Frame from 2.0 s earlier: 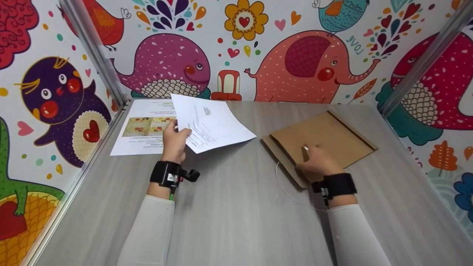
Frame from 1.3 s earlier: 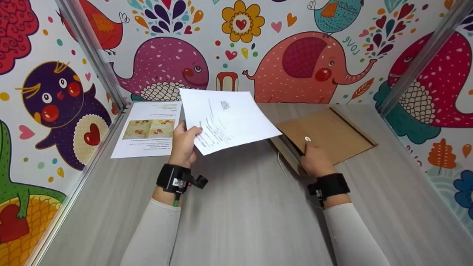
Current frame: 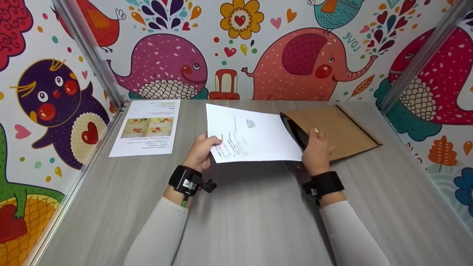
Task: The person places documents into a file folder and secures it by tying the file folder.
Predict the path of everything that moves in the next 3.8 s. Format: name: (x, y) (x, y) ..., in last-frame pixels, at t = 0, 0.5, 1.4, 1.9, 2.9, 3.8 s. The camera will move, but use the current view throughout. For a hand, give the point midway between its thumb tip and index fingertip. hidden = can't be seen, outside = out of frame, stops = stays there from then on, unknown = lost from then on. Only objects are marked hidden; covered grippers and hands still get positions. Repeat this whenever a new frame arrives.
white text document: (251, 135) (251, 137) (256, 138) (261, 147) hidden hidden
brown string-tie file folder: (331, 134) (329, 133) (315, 134) (300, 135) (289, 145) (312, 143)
left hand: (221, 140) (220, 141) (232, 144) (255, 149) (257, 153) (249, 150)
right hand: (312, 140) (310, 141) (297, 141) (285, 142) (269, 151) (271, 161)

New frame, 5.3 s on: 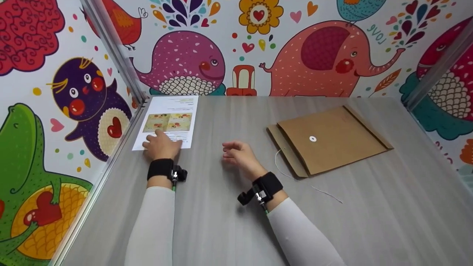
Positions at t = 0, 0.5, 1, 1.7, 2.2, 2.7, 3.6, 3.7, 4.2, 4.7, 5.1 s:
document with yellow picture: (168, 122) (193, 127) (219, 145) (218, 149) (217, 147) (223, 153) (231, 135) (234, 135) (238, 135) (239, 142) (248, 145)
left hand: (169, 142) (185, 154) (192, 164) (191, 150) (194, 155) (194, 153) (199, 135) (202, 136) (207, 137) (210, 142) (218, 146)
right hand: (226, 152) (236, 148) (261, 144) (258, 150) (248, 145) (259, 148) (274, 135) (275, 135) (307, 135) (305, 153) (310, 146)

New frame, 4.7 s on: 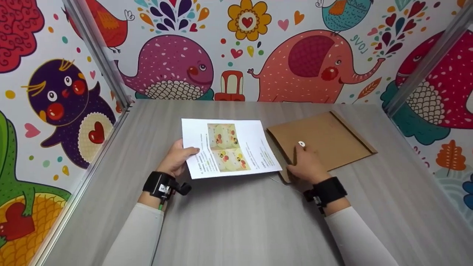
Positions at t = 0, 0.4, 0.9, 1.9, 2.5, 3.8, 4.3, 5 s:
document with yellow picture: (228, 148) (237, 151) (246, 150) (270, 147) (275, 153) hidden hidden hidden
brown string-tie file folder: (320, 145) (322, 144) (323, 143) (322, 142) (315, 144) (315, 144) (308, 141) (301, 152)
left hand: (198, 147) (206, 152) (216, 148) (248, 146) (268, 150) (251, 147) (257, 156) (257, 169)
right hand: (293, 158) (298, 151) (298, 148) (296, 146) (294, 147) (292, 155) (290, 164) (276, 180)

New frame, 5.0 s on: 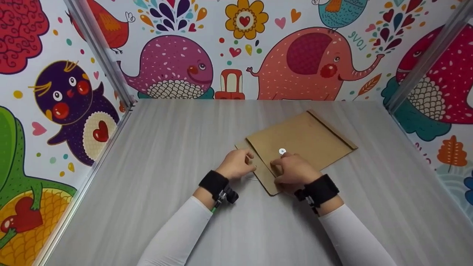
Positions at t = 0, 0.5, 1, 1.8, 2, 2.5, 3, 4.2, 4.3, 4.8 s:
brown string-tie file folder: (299, 149) (299, 152) (300, 155) (299, 165) (299, 166) (298, 166) (299, 166) (312, 180) (311, 180) (305, 175)
left hand: (255, 166) (245, 167) (250, 162) (254, 167) (256, 168) (257, 174) (255, 177) (267, 203) (267, 204) (261, 200)
right hand: (274, 177) (273, 180) (272, 182) (268, 178) (266, 180) (266, 185) (268, 183) (291, 154) (298, 151) (317, 158)

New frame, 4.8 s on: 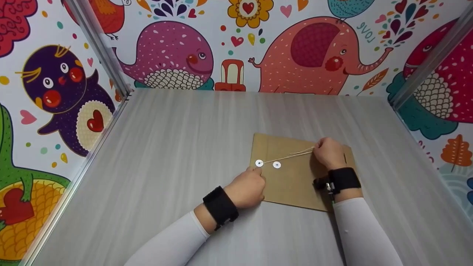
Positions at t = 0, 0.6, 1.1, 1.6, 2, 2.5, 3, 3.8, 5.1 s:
left hand: (260, 196) (260, 196) (261, 195) (260, 194) (260, 194) (261, 194) (260, 194) (257, 186) (258, 194)
right hand: (319, 154) (290, 158) (290, 158) (293, 160) (287, 163) (288, 161) (291, 163) (284, 176) (271, 163)

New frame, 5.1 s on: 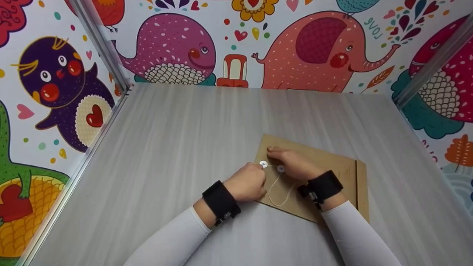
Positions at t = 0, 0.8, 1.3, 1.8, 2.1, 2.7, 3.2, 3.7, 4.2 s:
brown string-tie file folder: (312, 179) (311, 179) (312, 179) (311, 181) (306, 186) (297, 195) (316, 187) (323, 190) (324, 191)
left hand: (261, 193) (272, 188) (259, 181) (242, 172) (237, 165) (246, 162) (260, 176) (268, 198) (270, 205)
right hand: (274, 161) (275, 162) (276, 162) (278, 164) (272, 171) (262, 177) (279, 168) (282, 156) (283, 163)

